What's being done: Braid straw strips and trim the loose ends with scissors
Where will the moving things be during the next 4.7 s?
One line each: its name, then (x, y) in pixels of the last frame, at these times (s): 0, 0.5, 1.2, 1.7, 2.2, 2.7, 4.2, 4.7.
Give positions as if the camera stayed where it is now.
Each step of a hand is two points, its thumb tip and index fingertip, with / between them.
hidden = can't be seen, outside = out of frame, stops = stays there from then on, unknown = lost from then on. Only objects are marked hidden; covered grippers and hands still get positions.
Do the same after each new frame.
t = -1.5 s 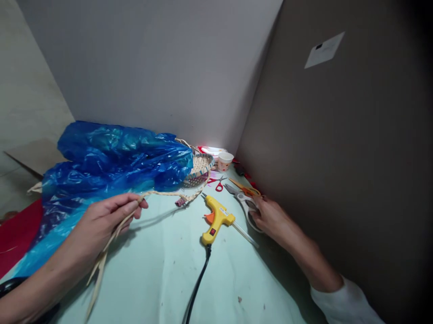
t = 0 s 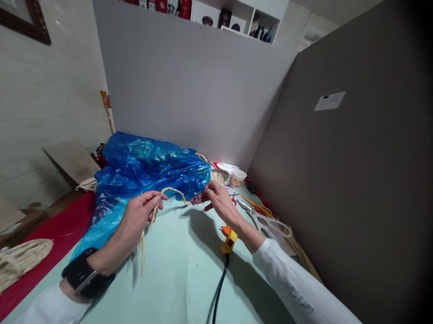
braided straw strip: (166, 190) (181, 206) (192, 216) (188, 214) (195, 220) (197, 220) (211, 217) (211, 220)
pink binder clip: (199, 198) (198, 211) (197, 234) (198, 226) (199, 226) (198, 227) (203, 239) (200, 238)
left hand: (168, 195)/(166, 200) (182, 205)/(178, 209) (192, 215)/(188, 219) (190, 213)/(186, 215) (189, 218)/(186, 216) (187, 221)/(188, 216) (203, 233)/(206, 233) (199, 234)/(204, 228)
right hand: (209, 190)/(201, 192) (184, 262)/(179, 249) (195, 224)/(193, 239) (194, 235)/(194, 233) (199, 232)/(195, 234) (199, 232)/(197, 238) (215, 217)/(207, 220) (218, 212)/(211, 215)

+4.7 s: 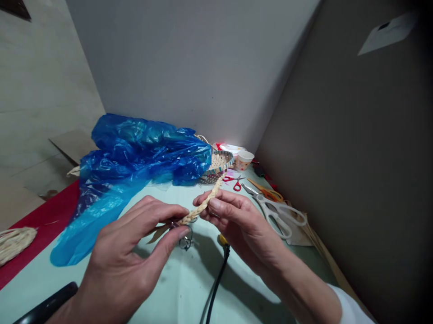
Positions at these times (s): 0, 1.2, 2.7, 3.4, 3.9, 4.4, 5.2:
white-handled scissors: (272, 210) (272, 210) (272, 210) (269, 206) (276, 202) (262, 207) (223, 221)
braided straw strip: (200, 210) (193, 208) (194, 215) (181, 188) (173, 195) (179, 196) (178, 198)
pink binder clip: (183, 234) (175, 217) (176, 256) (161, 225) (155, 226) (154, 226) (153, 228)
left hand: (185, 226)/(190, 219) (169, 215)/(182, 209) (189, 226)/(191, 212) (166, 204)/(168, 195) (170, 200)/(167, 193) (166, 208)/(159, 199) (167, 208)/(155, 193)
right hand: (209, 199)/(199, 203) (203, 200)/(201, 210) (199, 203)/(196, 217) (284, 214)/(278, 211) (279, 207)/(278, 198) unknown

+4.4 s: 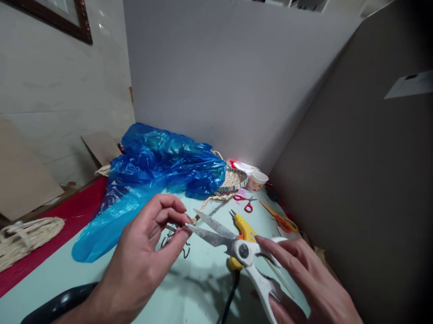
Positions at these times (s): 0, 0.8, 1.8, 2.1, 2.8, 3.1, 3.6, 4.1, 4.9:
white-handled scissors: (278, 236) (241, 246) (244, 220) (244, 217) (231, 190) (232, 188) (233, 187) (227, 190) (229, 195)
braided straw strip: (200, 212) (201, 215) (193, 205) (195, 209) (206, 211) (205, 213) (203, 213) stops
pink binder clip: (175, 238) (175, 242) (173, 229) (166, 231) (178, 256) (177, 255) (172, 260) hidden hidden
left hand: (187, 223)/(182, 212) (190, 223)/(180, 206) (187, 212)/(184, 208) (188, 211)/(186, 217) (199, 226)/(192, 238) (199, 225)/(197, 233) (195, 223)/(191, 233) (195, 223)/(195, 234) (191, 222)/(197, 229)

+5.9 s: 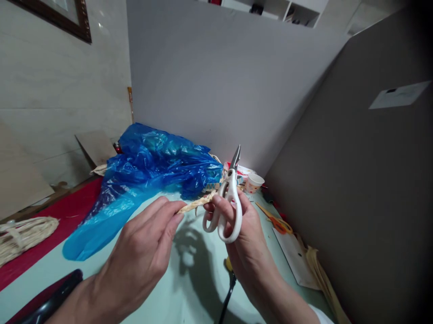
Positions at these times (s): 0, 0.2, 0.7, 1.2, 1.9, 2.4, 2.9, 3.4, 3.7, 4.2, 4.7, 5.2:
white-handled scissors: (230, 191) (228, 188) (224, 184) (201, 198) (209, 204) (214, 202) (223, 191) (235, 190) (222, 196) (215, 208) (210, 210) (208, 208)
braided straw strip: (196, 203) (195, 205) (194, 206) (173, 193) (172, 188) (177, 192) (191, 203) (201, 213) (202, 226) (171, 196) (175, 196) (175, 195)
pink binder clip: hidden hidden (143, 270) (136, 259) (140, 253) (145, 255) (142, 261) (148, 280) (154, 288) (140, 278) (141, 277) (142, 272)
left hand: (182, 214)/(191, 212) (179, 217)/(190, 215) (185, 207)/(183, 230) (175, 187)/(172, 201) (168, 188)/(175, 199) (172, 194)/(173, 207) (181, 203)/(186, 208) (197, 218)/(200, 219) (200, 229)/(198, 247) (173, 199)/(176, 204) (173, 199)/(177, 210) (173, 195)/(175, 208)
right hand: (215, 193)/(220, 191) (211, 193)/(220, 188) (211, 195)/(218, 186) (222, 219)/(209, 192) (229, 223)/(215, 194) (239, 212)/(219, 193) (208, 209)/(209, 192) (215, 203)/(223, 188) (205, 211)/(212, 196) (222, 224)/(218, 202) (233, 223)/(214, 202) (222, 222)/(208, 211)

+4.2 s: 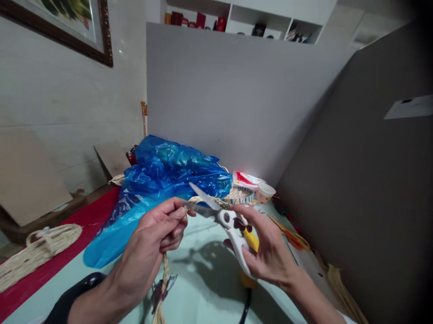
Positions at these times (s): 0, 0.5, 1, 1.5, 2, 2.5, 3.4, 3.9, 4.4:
white-handled scissors: (227, 220) (222, 222) (220, 220) (246, 201) (266, 197) (260, 196) (259, 197) (247, 199) (229, 243)
braided straw strip: (187, 208) (190, 208) (190, 207) (206, 216) (220, 227) (218, 230) (213, 236) (216, 233) (196, 214)
left hand: (189, 211)/(191, 216) (189, 211)/(193, 221) (189, 207)/(190, 219) (200, 219)/(205, 232) (211, 237)/(213, 235) (210, 238)/(201, 248) (203, 241)/(192, 273) (213, 239)/(210, 261) (198, 221)/(197, 229)
right hand: (235, 237)/(231, 214) (246, 236)/(227, 214) (235, 235)/(220, 222) (229, 211)/(232, 210) (241, 205)/(249, 200) (234, 209)/(244, 201) (234, 211)/(241, 200) (228, 212)/(236, 204) (236, 265)/(231, 238)

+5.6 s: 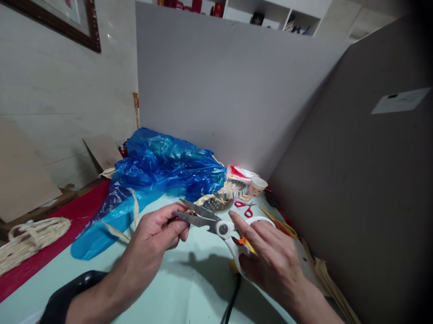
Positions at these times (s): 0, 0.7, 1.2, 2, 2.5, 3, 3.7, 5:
white-handled scissors: (224, 229) (221, 231) (247, 212) (270, 207) (268, 205) (266, 204) (257, 208) (255, 204)
braided straw strip: (190, 212) (192, 210) (202, 215) (221, 238) (219, 236) (218, 237) (216, 244) (208, 237)
pink binder clip: hidden hidden hidden hidden (148, 243) (147, 244) (145, 236) (140, 230)
left hand: (190, 217)/(192, 224) (192, 215)/(190, 229) (200, 220)/(205, 238) (216, 249)/(215, 268) (211, 242)/(210, 249) (214, 243)/(213, 257) (211, 244)/(203, 265) (205, 233)/(199, 254)
right hand: (246, 240)/(231, 215) (244, 245)/(226, 224) (232, 218)/(232, 213) (244, 213)/(252, 208) (239, 219)/(249, 210) (238, 221)/(247, 213) (231, 233)/(242, 215) (235, 219)/(244, 206)

